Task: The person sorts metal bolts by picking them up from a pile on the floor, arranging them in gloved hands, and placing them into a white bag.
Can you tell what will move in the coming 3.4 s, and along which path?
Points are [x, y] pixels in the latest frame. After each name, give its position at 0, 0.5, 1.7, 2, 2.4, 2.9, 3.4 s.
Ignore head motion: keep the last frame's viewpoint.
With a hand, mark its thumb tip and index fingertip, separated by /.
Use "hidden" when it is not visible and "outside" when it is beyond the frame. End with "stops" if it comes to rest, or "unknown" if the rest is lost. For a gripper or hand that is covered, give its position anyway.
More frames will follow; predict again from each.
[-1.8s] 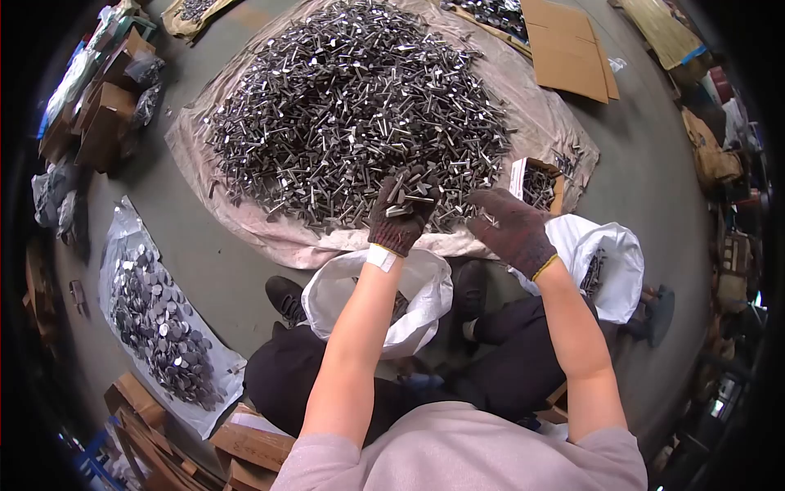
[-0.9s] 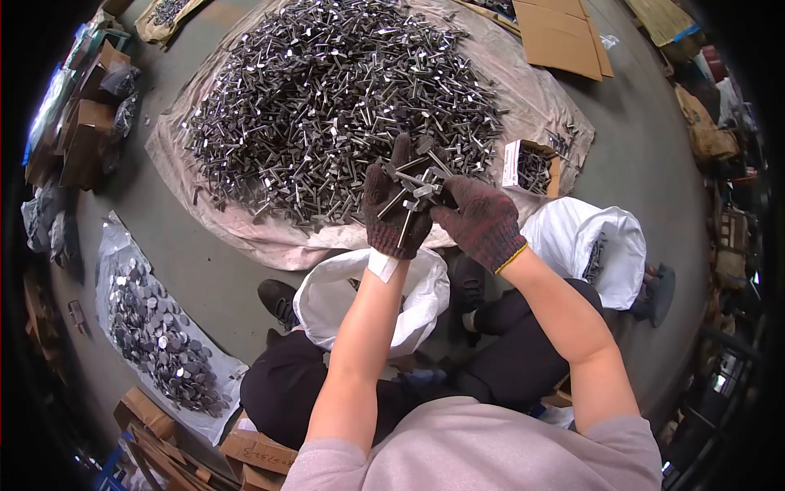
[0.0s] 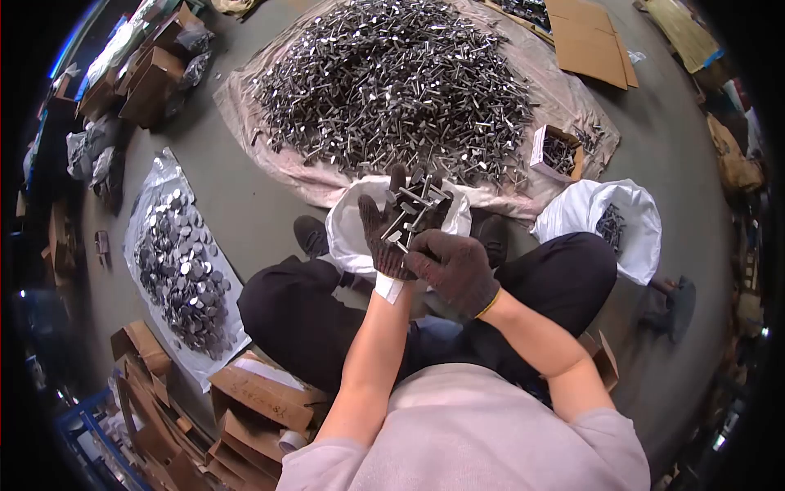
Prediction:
handful of metal T-bolts: [413, 211] [410, 282] [420, 298] [422, 295] [428, 297] stops
left hand: [364, 195]/[402, 165] [361, 254]/[405, 223] [379, 260]/[423, 236] [380, 262]/[428, 241] [382, 262]/[436, 245] [388, 265]/[447, 252] [387, 267]/[448, 254]
right hand: [413, 261]/[415, 251] [438, 286]/[441, 271] [440, 275]/[441, 257] [452, 255]/[447, 253] [491, 234]/[481, 238] [484, 233]/[475, 238] [480, 236]/[471, 243]

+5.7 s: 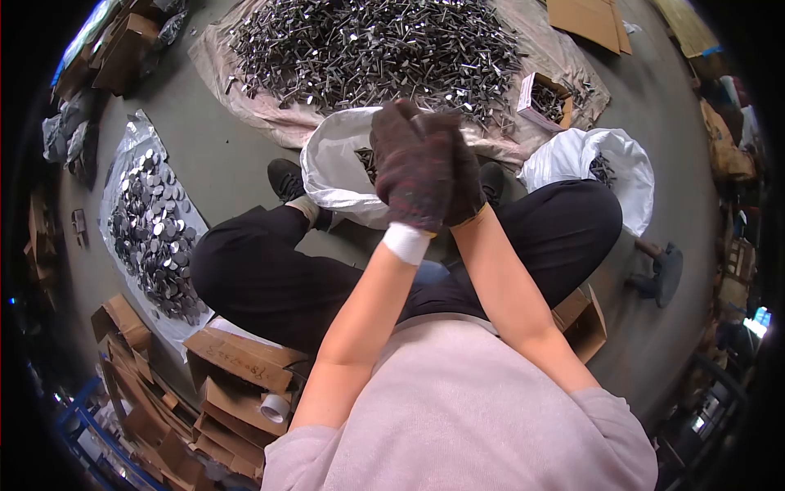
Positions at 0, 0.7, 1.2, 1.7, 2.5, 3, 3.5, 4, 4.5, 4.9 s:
handful of metal T-bolts: hidden [451, 201] [445, 208] [433, 192] [405, 177] hidden hidden hidden hidden hidden
white woven bag: [357, 163] [357, 163] [357, 163] [357, 163] [381, 165] [386, 168] [389, 171] [394, 182] stops
left hand: [437, 123]/[413, 102] [372, 189]/[386, 184] [389, 202]/[401, 198] [394, 213]/[369, 190] [406, 217]/[397, 219] [411, 221]/[402, 223] [418, 225]/[411, 230] [374, 183]/[376, 170] [371, 72]/[358, 63] [394, 64]/[360, 44]
right hand: [442, 114]/[399, 115] [499, 167]/[445, 154] [497, 169]/[435, 160] [484, 148]/[419, 147] [421, 141]/[404, 151] [434, 127]/[464, 91] [417, 124]/[432, 123] [457, 90]/[461, 79] [498, 78]/[496, 55] [504, 86]/[498, 66]

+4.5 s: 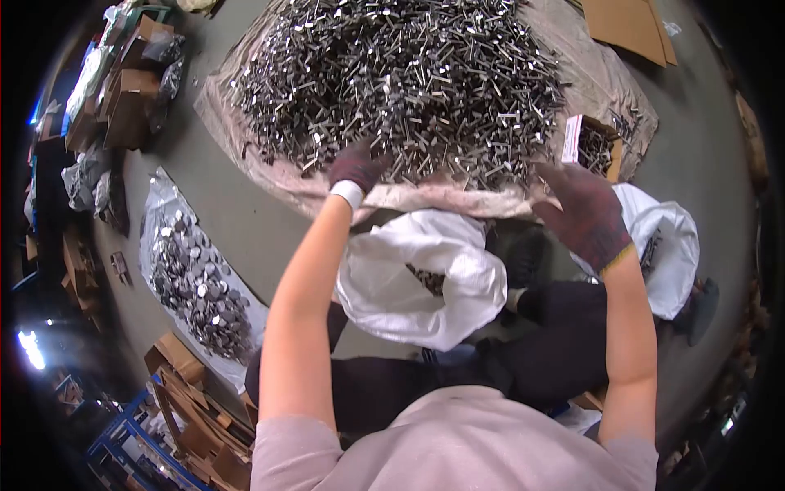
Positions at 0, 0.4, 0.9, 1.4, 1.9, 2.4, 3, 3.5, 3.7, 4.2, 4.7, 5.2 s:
handful of metal T-bolts: hidden hidden hidden [397, 134] [385, 129] [400, 119] [423, 114] [433, 109] [441, 116] [455, 245] [403, 367] [407, 375]
left hand: [392, 158]/[375, 138] [419, 125]/[376, 101] [431, 147]/[401, 122] [413, 148]/[406, 135] [375, 107]/[389, 106] [380, 101]/[398, 92] [388, 86]/[427, 75] [388, 88]/[437, 67] [392, 94]/[444, 67] [396, 213]/[467, 167] [348, 351]/[408, 318] [362, 354]/[414, 326]
right hand: [544, 204]/[544, 165] [549, 210]/[545, 173] [536, 213]/[530, 175] [540, 213]/[534, 173] [544, 212]/[542, 177] [543, 221]/[544, 187] [546, 235]/[544, 203] [541, 240]/[540, 208] [542, 244]/[541, 209] [516, 228]/[518, 246] [463, 356]/[470, 352] [410, 422]/[428, 419]

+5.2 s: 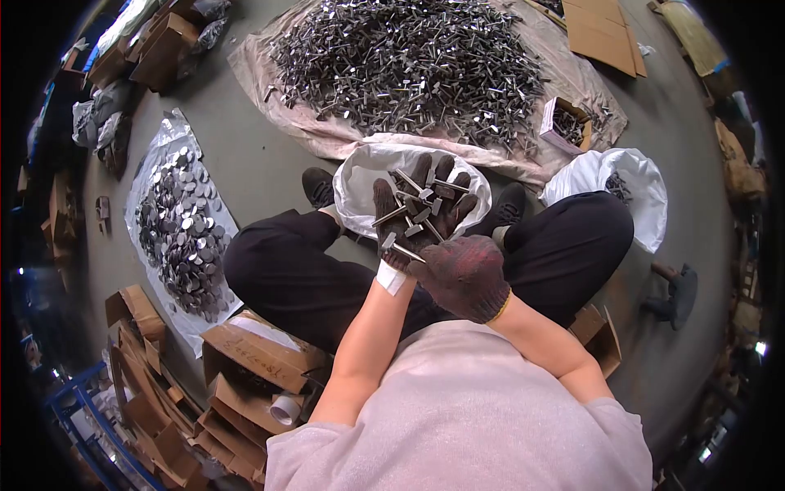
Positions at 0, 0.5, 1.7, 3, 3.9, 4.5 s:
handful of metal T-bolts: [415, 215] [423, 225] [418, 233] [446, 214] [424, 223] [427, 221]
single metal T-bolt: [449, 185] [453, 204] [466, 214] [579, 124] hidden hidden
left hand: [376, 180]/[427, 154] [383, 189]/[438, 166] [387, 195]/[437, 172] [416, 175]/[459, 164] [400, 187]/[446, 173] [399, 185]/[437, 167]
right hand: [416, 268]/[436, 264] [486, 190]/[477, 188] [491, 212]/[488, 216] [578, 135]/[573, 142] [462, 204]/[463, 193] [475, 237]/[484, 235]

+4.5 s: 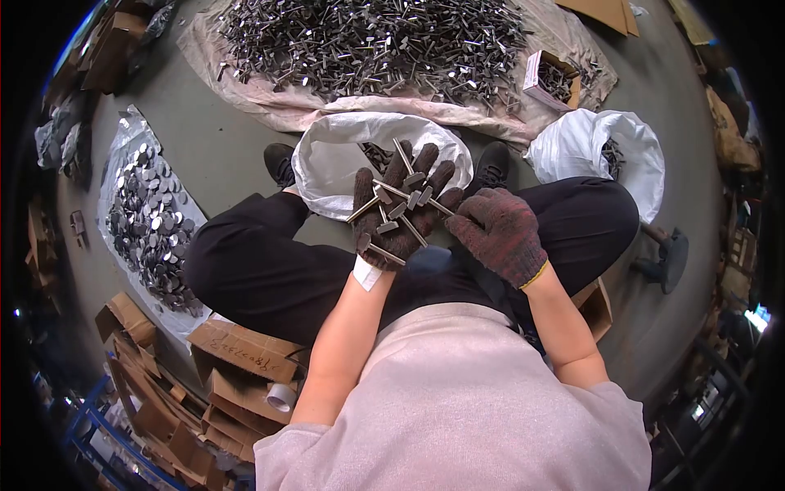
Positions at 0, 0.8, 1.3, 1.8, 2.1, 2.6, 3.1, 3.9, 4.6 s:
handful of metal T-bolts: [399, 205] [444, 178] [474, 161] [463, 189] [452, 209] [450, 210] [397, 157] hidden hidden
white woven bag: [378, 163] [378, 163] [378, 163] [378, 163] [378, 163] [378, 163] [392, 163] [405, 155] [408, 165]
left hand: [361, 166]/[405, 140] [367, 140]/[395, 110] [404, 130]/[399, 99] [392, 146]/[421, 151] [403, 158]/[427, 165] [404, 156]/[426, 162] [355, 174]/[346, 165] [338, 162]/[311, 152] [387, 83]/[355, 64]
right hand: [456, 223]/[466, 218] [390, 142]/[400, 123] [512, 131]/[470, 106] [498, 141]/[446, 143] [481, 161]/[424, 175] [486, 162]/[426, 171] [418, 137]/[416, 133] [477, 92]/[466, 93] [497, 79]/[494, 63]

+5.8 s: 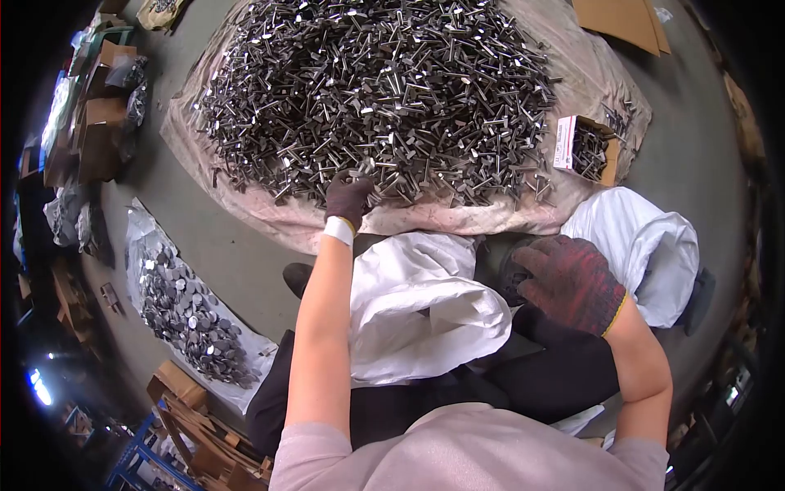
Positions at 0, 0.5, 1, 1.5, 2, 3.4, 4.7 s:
handful of metal T-bolts: [361, 173] [382, 168] [381, 172] [381, 177] [385, 229] [408, 433] [424, 439]
left hand: [370, 182]/[362, 172] [334, 150]/[372, 138] [330, 152]/[368, 135] [335, 166]/[377, 130] [317, 225]/[364, 164] [362, 427]/[401, 404] [375, 422]/[425, 405]
right hand: [532, 289]/[526, 257] [532, 291]/[530, 259] [536, 298]/[533, 268] [531, 297]/[531, 260] [522, 306]/[522, 268] [447, 439]/[449, 436] [466, 412]/[458, 393]

